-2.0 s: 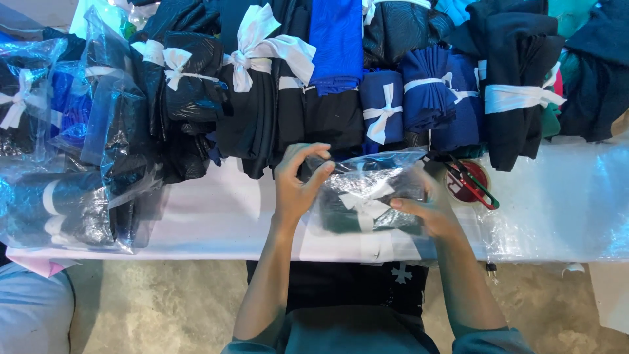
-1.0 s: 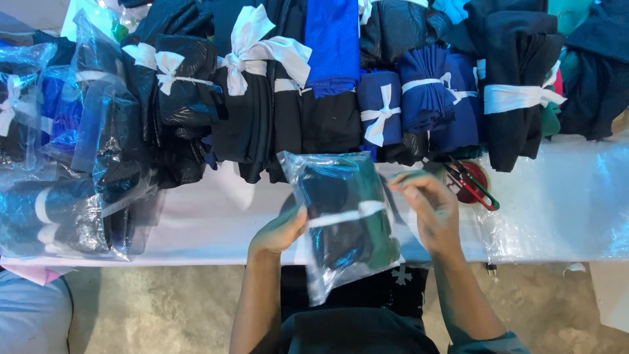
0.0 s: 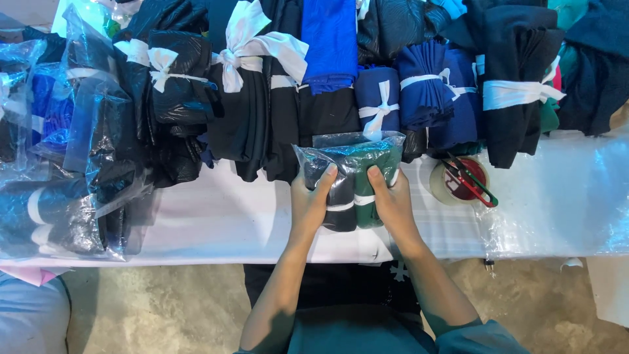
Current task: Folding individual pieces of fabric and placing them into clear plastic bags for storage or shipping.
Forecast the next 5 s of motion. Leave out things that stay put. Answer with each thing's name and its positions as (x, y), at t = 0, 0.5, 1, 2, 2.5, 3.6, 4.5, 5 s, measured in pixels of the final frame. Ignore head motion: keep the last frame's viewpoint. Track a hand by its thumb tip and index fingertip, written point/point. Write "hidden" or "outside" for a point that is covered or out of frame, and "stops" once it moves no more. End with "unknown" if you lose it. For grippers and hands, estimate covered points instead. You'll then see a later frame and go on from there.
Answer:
clear bag of green and black fabric rolls: (351, 185) (351, 185) (348, 182) (185, 212) (187, 204) (191, 204) (186, 205) (182, 208)
left hand: (346, 158)/(338, 160) (346, 156)/(337, 163) (336, 159)/(333, 171) (121, 262)/(103, 273) (175, 221)/(129, 223) (193, 209)/(174, 196) (200, 191)/(182, 177) (201, 190)/(185, 177)
right hand: (364, 159)/(362, 165) (363, 158)/(362, 164) (359, 154)/(374, 145) (156, 227)/(156, 183) (163, 199)/(151, 172) (170, 185)/(156, 169) (206, 210)/(190, 186) (199, 198)/(181, 182)

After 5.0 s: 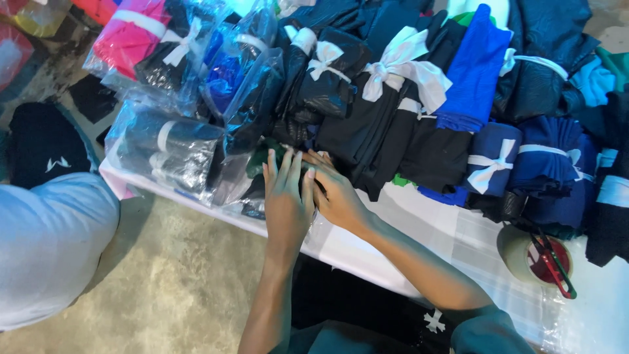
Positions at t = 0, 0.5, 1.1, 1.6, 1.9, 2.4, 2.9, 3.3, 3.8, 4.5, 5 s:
clear bag of green and black fabric rolls: (267, 179) (286, 184) stops
clear plastic bag: hidden hidden hidden outside outside outside outside (615, 263) (479, 243) (431, 237) (422, 241)
left hand: (316, 171)/(304, 154) (455, 217)/(456, 203) (563, 277)/(559, 267) outside (605, 290)/(625, 272) outside outside (536, 218)/(547, 201) (403, 189)/(412, 167) (411, 212)/(415, 195) (428, 232)/(422, 193)
right hand: (306, 177)/(295, 158) (437, 216)/(426, 219) (536, 273)/(528, 284) outside (607, 296)/(619, 275) outside outside (567, 273)/(576, 250) (420, 238)/(418, 214) (447, 234)/(441, 217) (447, 239)/(460, 217)

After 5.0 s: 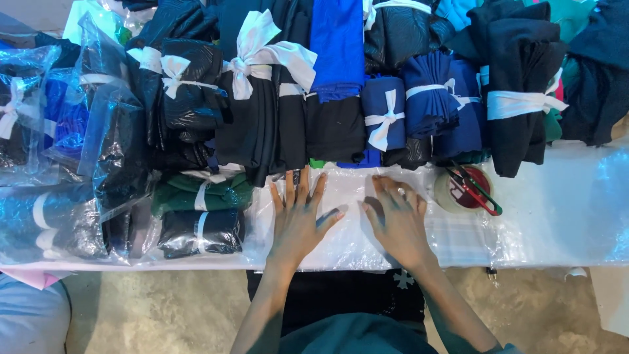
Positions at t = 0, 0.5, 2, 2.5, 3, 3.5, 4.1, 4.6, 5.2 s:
pleated navy fabric roll with white tie: (430, 92) (430, 92) (430, 92) (430, 92) (430, 92) (437, 86) (449, 88) (429, 117) (351, 207)
left hand: (343, 210)/(325, 174) (347, 209)/(325, 172) (359, 204)/(346, 182) (354, 206)/(346, 185) (364, 191)/(357, 175) (424, 120)/(431, 93) (424, 137)/(445, 100) (431, 134)/(402, 101) (367, 212)/(346, 174)
right hand: (365, 208)/(373, 182) (369, 201)/(384, 174) (368, 201)/(375, 184) (363, 204)/(368, 190) (382, 189)/(382, 176) (419, 117)/(444, 83) (441, 116)/(463, 87) (434, 149)/(457, 115) (366, 215)/(364, 188)

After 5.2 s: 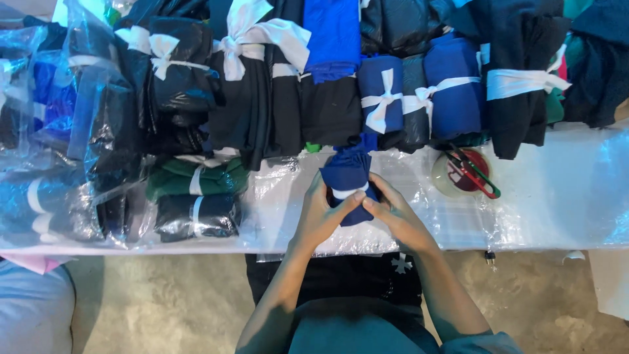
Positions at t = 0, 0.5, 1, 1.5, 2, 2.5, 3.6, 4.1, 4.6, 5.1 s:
pleated navy fabric roll with white tie: (348, 189) (342, 180) (302, 186) (275, 191) (255, 187) (259, 184) (276, 181) (281, 186) (276, 184) (273, 181)
left hand: (363, 193)/(343, 156) (353, 189)/(326, 155) (318, 194)/(285, 157) (277, 190)/(256, 166) (255, 190)/(238, 175) (271, 183)/(228, 173) (291, 182)/(250, 175) (295, 173)/(257, 168) (275, 164)/(250, 158) (268, 164)/(246, 160)
right hand: (363, 196)/(361, 170) (354, 194)/(358, 171) (340, 194)/(338, 176) (293, 210)/(287, 194) (295, 199)/(288, 196) (311, 182)/(301, 183) (308, 165)/(307, 179) (299, 168)/(303, 164) (299, 190)/(291, 176) (304, 196)/(299, 198)

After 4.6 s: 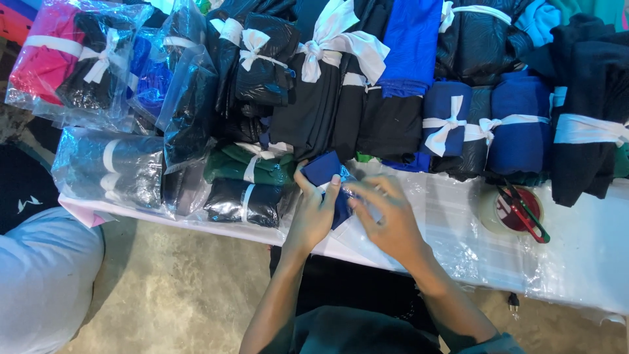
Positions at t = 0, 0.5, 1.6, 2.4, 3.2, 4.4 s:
pleated navy fabric roll with white tie: (327, 187) (324, 183) (323, 182) (321, 180) (321, 180) (338, 199)
left hand: (338, 168)/(308, 158) (328, 167)/(303, 159) (320, 165)/(298, 160) (313, 163)/(295, 161) (313, 162)/(294, 160) (338, 188)/(331, 177)
right hand: (350, 197)/(346, 182) (351, 204)/(346, 205) (354, 201)/(349, 201) (356, 207)/(350, 201) (365, 210)/(349, 215) (339, 198)/(328, 200)

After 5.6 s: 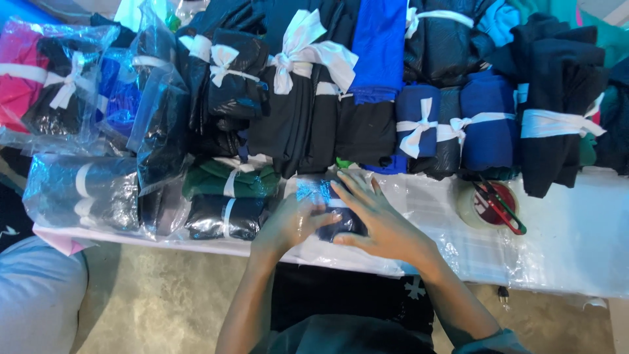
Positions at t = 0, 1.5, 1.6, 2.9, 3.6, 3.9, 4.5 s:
pleated navy fabric roll with white tie: (334, 206) (376, 210) (379, 211) (435, 211) (437, 208) (430, 212) (428, 207)
left hand: (344, 220)/(325, 216) (319, 223)/(322, 194) (321, 224)/(324, 195) (354, 189)/(358, 170) (359, 222)/(368, 190) (395, 227)/(399, 213) (391, 230)/(403, 190)
right hand: (334, 239)/(330, 184) (339, 216)/(329, 194) (338, 215)/(327, 194) (364, 207)/(353, 188) (369, 208)/(371, 175) (424, 176)/(418, 169) (426, 177)/(417, 174)

